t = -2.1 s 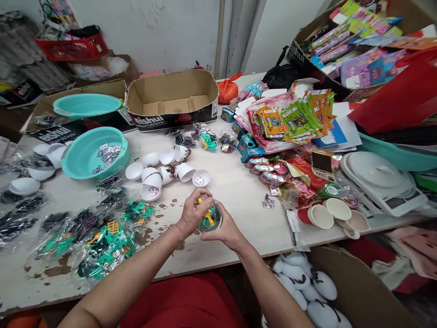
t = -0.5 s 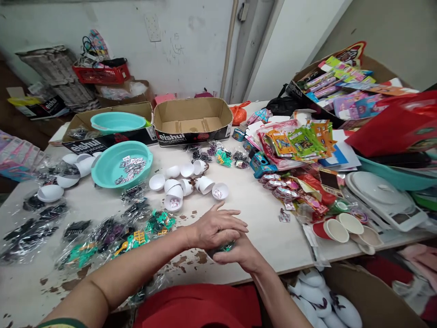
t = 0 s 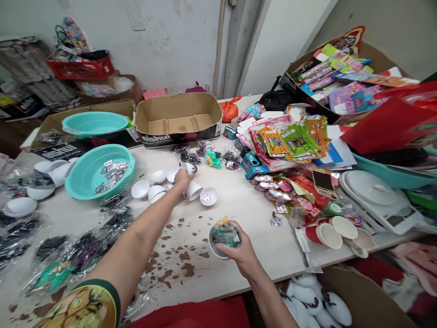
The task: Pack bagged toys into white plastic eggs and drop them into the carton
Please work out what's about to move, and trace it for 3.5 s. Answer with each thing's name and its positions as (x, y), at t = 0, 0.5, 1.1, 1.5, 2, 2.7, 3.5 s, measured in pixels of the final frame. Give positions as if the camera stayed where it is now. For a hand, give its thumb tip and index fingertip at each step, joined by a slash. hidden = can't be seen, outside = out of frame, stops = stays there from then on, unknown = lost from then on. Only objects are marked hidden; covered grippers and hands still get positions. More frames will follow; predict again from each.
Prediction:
bag of green and yellow toy parts: (225, 234) (241, 249) (234, 264) (231, 265) hidden hidden hidden
white egg bottom half: (219, 248) (234, 260) (229, 277) (225, 279) (227, 283) (240, 268) (237, 272)
white egg top with brown cracks: (188, 169) (193, 249) (188, 238) (193, 239) (215, 262) (217, 258) (212, 263)
left hand: (194, 175)/(191, 174) (191, 233)/(186, 241) (187, 254)/(202, 243) (195, 249)/(195, 230) (221, 279)/(223, 251) (224, 271)/(223, 244) (223, 263)/(221, 246)
right hand: (217, 245)/(222, 226) (233, 256)/(237, 241) (226, 271)/(232, 257) (223, 274)/(229, 260) (221, 285)/(223, 250) (226, 284)/(236, 245) (229, 286)/(234, 246)

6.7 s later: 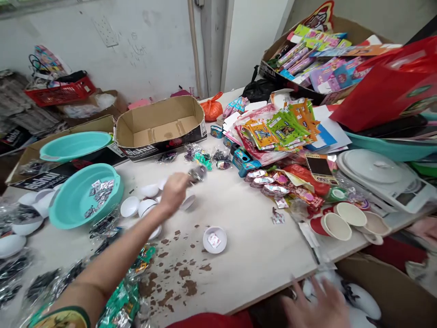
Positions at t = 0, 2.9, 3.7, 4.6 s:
white egg bottom half: (214, 240) hidden (203, 270) (218, 263)
bag of dark toy parts: (197, 174) (209, 237) (201, 245) (219, 250)
left hand: (189, 182)/(192, 183) (222, 238)/(227, 241) (218, 249)/(224, 235) (176, 201)/(184, 188)

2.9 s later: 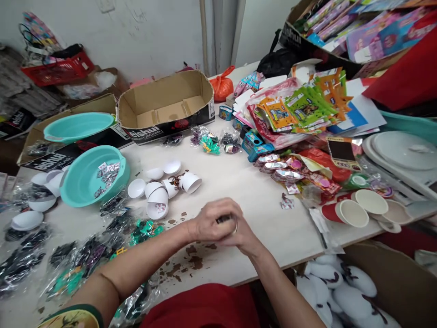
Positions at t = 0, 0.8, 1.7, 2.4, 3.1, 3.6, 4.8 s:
white egg bottom half: hidden (212, 251) (226, 245) (229, 252) (223, 282) (235, 262) (233, 251)
bag of dark toy parts: (223, 220) (220, 229) (232, 233) (237, 240) (228, 265) hidden hidden
white egg top with brown cracks: (189, 182) (189, 182) (185, 184) (188, 229) (213, 252) (211, 252) (215, 245)
white egg top with brown cracks: hidden hidden (195, 183) (205, 181) stops
left hand: (233, 221)/(239, 224) (228, 232)/(234, 219) (183, 185)/(190, 172) (181, 251)/(188, 231) (221, 258)/(216, 233) (217, 253)/(209, 232) (214, 229)/(214, 226)

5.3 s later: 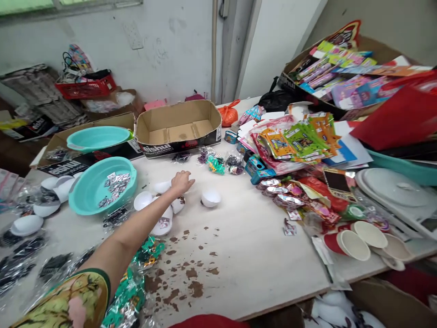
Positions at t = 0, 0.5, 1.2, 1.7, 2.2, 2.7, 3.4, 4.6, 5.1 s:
white egg bottom half: (179, 181) (179, 183) (209, 235) (207, 233) (207, 233) (207, 233) (207, 233) hidden hidden
bag of green and yellow toy parts: (216, 164) (216, 164) (212, 163) (196, 193) (198, 237) (201, 286) (209, 285) (141, 270) (89, 227)
left hand: (191, 180)/(188, 175) (184, 191)/(188, 189) (211, 249)/(212, 246) (197, 182)/(192, 181) (202, 219)/(197, 214) (215, 302)/(211, 279) (210, 264)/(212, 267) (184, 230)/(189, 237) (118, 187)/(116, 187)

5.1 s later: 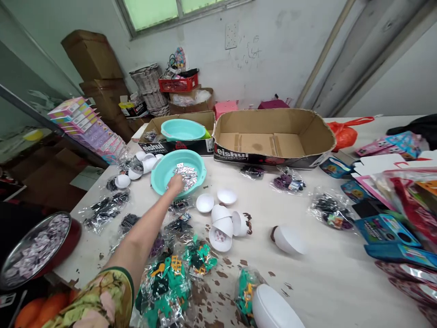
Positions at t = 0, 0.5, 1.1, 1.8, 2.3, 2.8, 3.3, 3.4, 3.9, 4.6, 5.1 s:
white egg top with brown cracks: (287, 240) (287, 240) (287, 240) (287, 240) (287, 240) (276, 250) (277, 288) (278, 288) outside outside outside
white egg bottom half: hidden (261, 291) outside outside outside outside outside outside outside outside outside
bag of green and yellow toy parts: (247, 293) (247, 293) (286, 320) outside outside outside outside outside hidden hidden hidden
left hand: (191, 182)/(188, 181) (190, 190)/(189, 193) (260, 290)/(262, 258) outside outside (306, 265)/(298, 259) (291, 305)/(282, 271) (292, 313)/(285, 280) outside outside outside

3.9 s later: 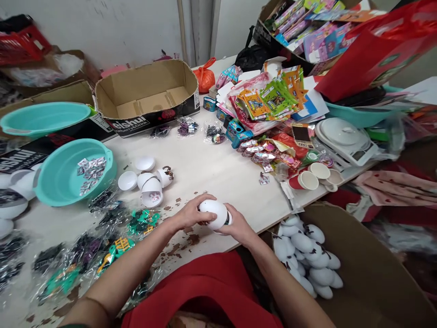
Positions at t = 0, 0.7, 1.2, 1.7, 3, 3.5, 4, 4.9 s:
white egg top with brown cracks: (212, 213) (211, 214) (209, 216) (206, 220) hidden hidden hidden hidden
white egg bottom half: (152, 198) (152, 198) (152, 198) (152, 198) (152, 198) (152, 198) (165, 203) (194, 198)
bag of green and black toy parts: (144, 221) (144, 221) (144, 221) (144, 221) (144, 221) (144, 221) (144, 221) (155, 216)
left hand: (217, 217)/(217, 201) (219, 224)/(218, 199) (214, 232)/(217, 205) (214, 227)/(213, 204) (161, 188)/(157, 180) (91, 180)/(88, 177) (165, 213)/(168, 215) (149, 221)/(148, 209)
right hand: (216, 228)/(217, 209) (222, 229)/(225, 196) (218, 237)/(223, 200) (217, 230)/(218, 201) unknown

